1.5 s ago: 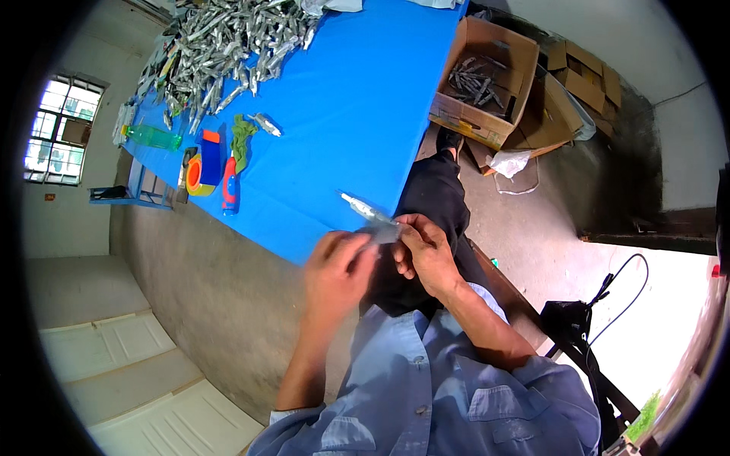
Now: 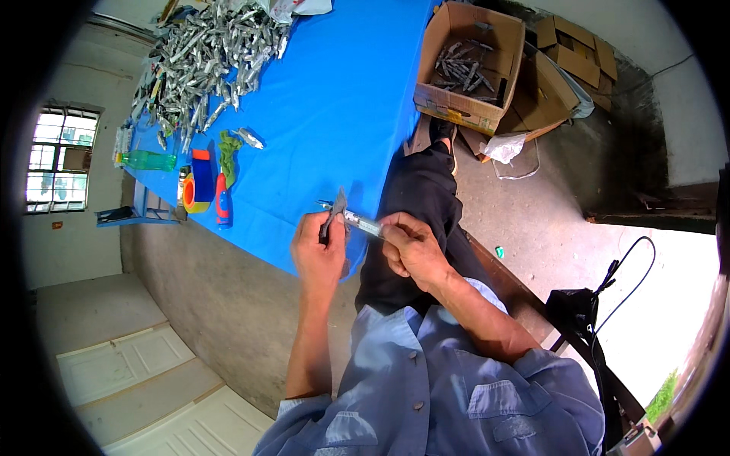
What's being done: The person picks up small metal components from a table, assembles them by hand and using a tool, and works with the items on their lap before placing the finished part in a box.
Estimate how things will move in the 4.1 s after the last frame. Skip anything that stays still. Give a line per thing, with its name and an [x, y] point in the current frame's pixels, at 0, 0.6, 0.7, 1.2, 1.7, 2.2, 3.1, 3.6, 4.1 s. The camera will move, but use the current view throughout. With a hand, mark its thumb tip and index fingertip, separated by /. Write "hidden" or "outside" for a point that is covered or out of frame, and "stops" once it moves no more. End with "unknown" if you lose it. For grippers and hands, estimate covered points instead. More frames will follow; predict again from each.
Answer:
silver tapered metal component: [356, 220] [357, 222] [355, 221] [354, 221] [351, 223] [349, 227] [343, 226] [345, 234] [346, 236]
small knife with dark handle: [333, 214] [349, 223] [334, 216] [372, 228] [348, 229] [331, 227] [363, 230] [313, 214] [323, 216]
left hand: [338, 218]/[331, 220] [352, 225]/[345, 223] [340, 220]/[333, 219] [369, 235]/[360, 233] [352, 235]/[344, 235] [338, 232]/[332, 232] [354, 233]/[346, 231] [320, 216]/[313, 216] [325, 220]/[320, 220]
right hand: [384, 227]/[379, 230] [385, 227]/[380, 231] [385, 227]/[379, 230] [386, 229]/[379, 233] [381, 235]/[378, 235] [378, 240]/[377, 236] [378, 243]/[378, 236] [375, 249]/[375, 240] [374, 252]/[373, 243]

